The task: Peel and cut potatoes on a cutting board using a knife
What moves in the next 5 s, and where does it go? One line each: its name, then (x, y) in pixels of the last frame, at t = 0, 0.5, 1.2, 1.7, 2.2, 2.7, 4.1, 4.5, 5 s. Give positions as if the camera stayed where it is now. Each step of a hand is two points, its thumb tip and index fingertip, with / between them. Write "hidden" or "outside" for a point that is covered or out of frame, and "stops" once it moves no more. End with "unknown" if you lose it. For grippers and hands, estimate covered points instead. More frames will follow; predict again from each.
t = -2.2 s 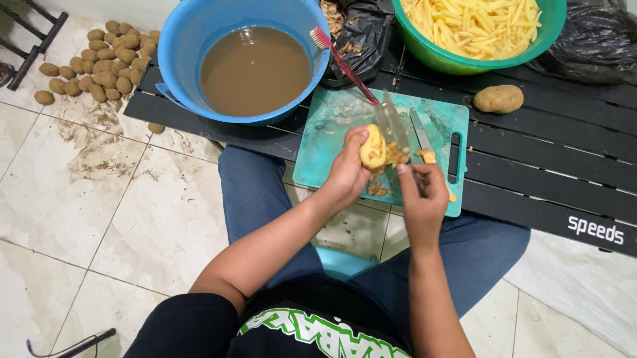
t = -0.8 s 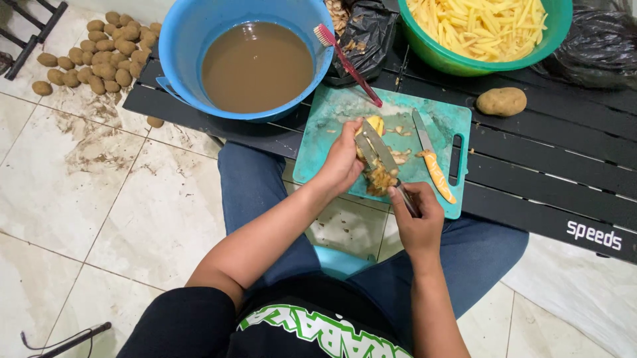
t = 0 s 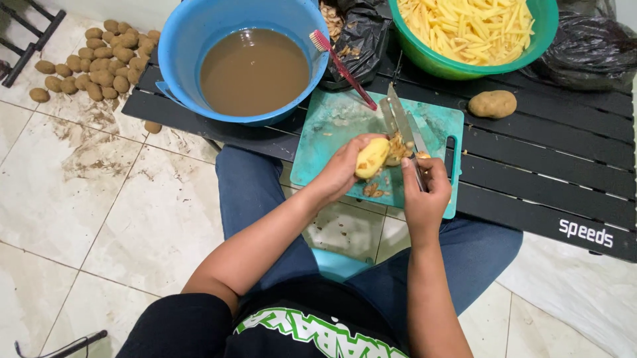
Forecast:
peeled yellow potato: (371, 158) (363, 131) (353, 147) (368, 153) (353, 151) (363, 148) (341, 152) (348, 153) (344, 143)
metal slotted peeler: (405, 141) (376, 170) (377, 164) (409, 141) (377, 165) (404, 134) (365, 159) (374, 141) (382, 141)
left hand: (369, 137)/(385, 138) (346, 122)/(361, 122) (349, 125)/(354, 125) (367, 136)/(370, 138) (354, 122)/(361, 124) (361, 137)/(367, 127) (345, 150)/(344, 132) (349, 158)/(350, 138) (339, 130)/(353, 126)
right hand: (409, 161)/(414, 168) (380, 183)/(384, 191) (384, 176)/(386, 187) (412, 160)/(414, 169) (384, 177)/(389, 187) (409, 157)/(412, 165) (371, 178)/(376, 183) (381, 160)/(384, 166) (390, 163)/(394, 168)

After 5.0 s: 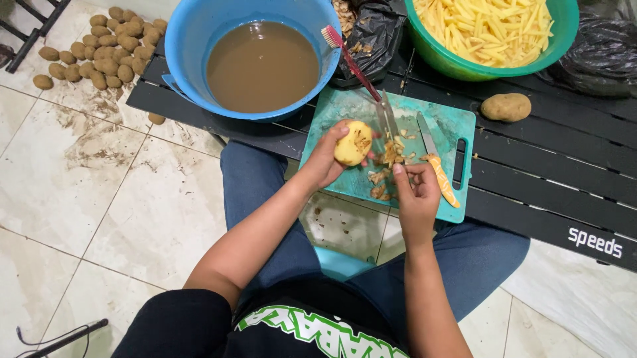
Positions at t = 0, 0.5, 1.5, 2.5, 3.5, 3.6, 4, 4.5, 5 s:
peeled yellow potato: (352, 143) (357, 144) (366, 152) (371, 157) (361, 139) (356, 133) (363, 136) (369, 143) (364, 132)
metal slotted peeler: (392, 142) (388, 160) (395, 150) (410, 142) (420, 140) (415, 145) (385, 170) (394, 156) (392, 165)
left hand: (348, 129)/(362, 125) (374, 160)/(370, 122) (377, 173)/(374, 135) (377, 177)/(381, 138) (368, 149)/(364, 114) (355, 126)/(358, 112) (356, 113)/(385, 128) (368, 119)/(376, 130) (364, 122)/(370, 119)
right hand: (400, 166)/(404, 171) (399, 183)/(403, 188) (406, 177)/(412, 182) (416, 165)/(420, 170) (421, 165)/(424, 171) (418, 172)/(420, 178) (392, 188)/(395, 192) (398, 180)/(400, 186) (400, 188)/(403, 196)

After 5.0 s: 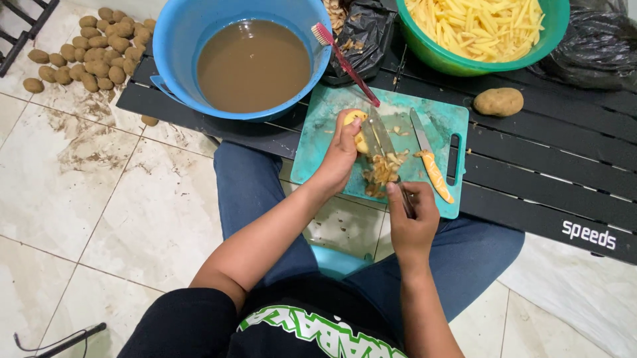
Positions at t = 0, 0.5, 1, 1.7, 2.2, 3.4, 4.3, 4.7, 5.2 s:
peeled yellow potato: (357, 129) (376, 145) (370, 142) (363, 128) (367, 128) (380, 157) (371, 144) (369, 125) (371, 140)
metal slotted peeler: (386, 162) (415, 137) (407, 155) (400, 160) (382, 176) (422, 125) (412, 136) (381, 161) (438, 133)
left hand: (357, 120)/(363, 117) (368, 131)/(375, 122) (365, 136)/(374, 112) (345, 109)/(355, 113) (353, 111)/(361, 116) (377, 133)/(388, 147) (366, 121)/(378, 138) (359, 109)/(373, 121) (371, 114)/(381, 132)
right hand: (395, 185)/(397, 193) (416, 164)/(420, 170) (414, 183)/(416, 188) (405, 187)/(408, 192) (391, 196)/(400, 199) (427, 152)/(432, 160) (417, 161)/(420, 171) (387, 179)/(398, 184) (436, 162)/(441, 171)

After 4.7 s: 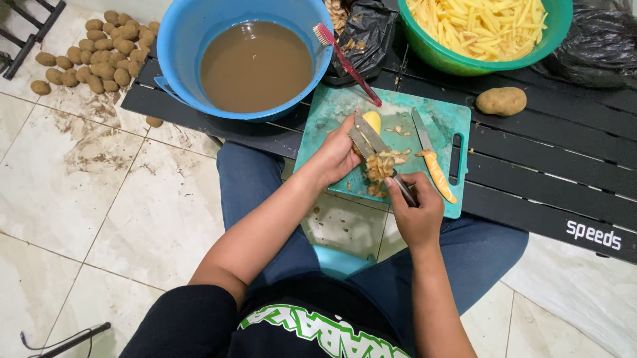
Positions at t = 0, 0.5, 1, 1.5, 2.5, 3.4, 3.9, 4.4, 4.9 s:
peeled yellow potato: (369, 125) (371, 140) (366, 122) (362, 128) (361, 132) (363, 135) (361, 128) (352, 122) (355, 100)
metal slotted peeler: (381, 161) (438, 133) (398, 153) (388, 150) (388, 156) (394, 149) (393, 150) (421, 147) (420, 140)
left hand: (359, 110)/(374, 121) (371, 114)/(381, 132) (352, 100)/(373, 115) (353, 110)/(379, 120) (357, 111)/(376, 118) (352, 117)/(372, 127) (347, 110)/(360, 120) (362, 134)/(350, 100) (351, 117)/(360, 82)
right hand: (388, 179)/(398, 184) (437, 162)/(442, 171) (404, 179)/(412, 185) (394, 174)/(398, 184) (394, 174)/(395, 185) (396, 172)/(402, 179) (399, 175)/(404, 183) (417, 180)/(432, 170) (414, 176)/(434, 163)

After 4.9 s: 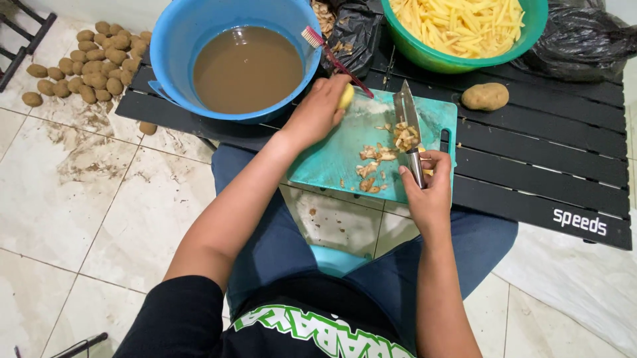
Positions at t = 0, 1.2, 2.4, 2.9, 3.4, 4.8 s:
peeled yellow potato: (345, 97) (347, 111) stops
metal slotted peeler: (409, 133) (402, 146) (496, 156) (491, 137) (488, 163) (488, 163)
left hand: (342, 115)/(350, 80) (382, 157)/(387, 152) (344, 146)/(347, 138) stops
right hand: (405, 169)/(424, 156) (406, 180)/(412, 166) (487, 178)/(505, 175) (459, 156)/(468, 145) (441, 140)/(447, 129) (421, 161)/(427, 148)

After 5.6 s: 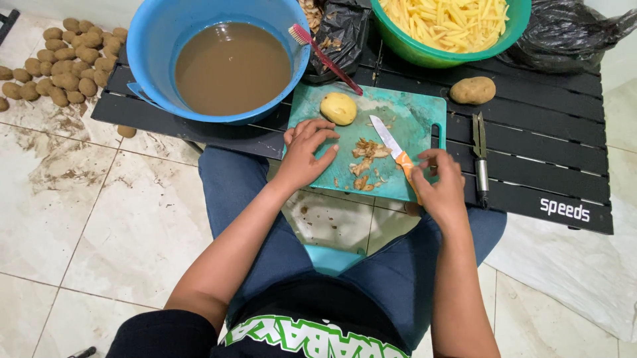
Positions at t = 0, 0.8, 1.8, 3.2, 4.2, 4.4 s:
orange-handled knife: (402, 158) (405, 156) (396, 168) (404, 152) (386, 158) (365, 200)
left hand: (336, 148)/(337, 140) (336, 149)/(337, 140) (284, 120)/(307, 115) (269, 120)/(293, 116) stops
right hand: (413, 171)/(419, 160) (408, 168)/(417, 162) (407, 183)/(402, 167) (416, 158)/(407, 145) (400, 167)/(390, 153) (375, 215)/(370, 196)

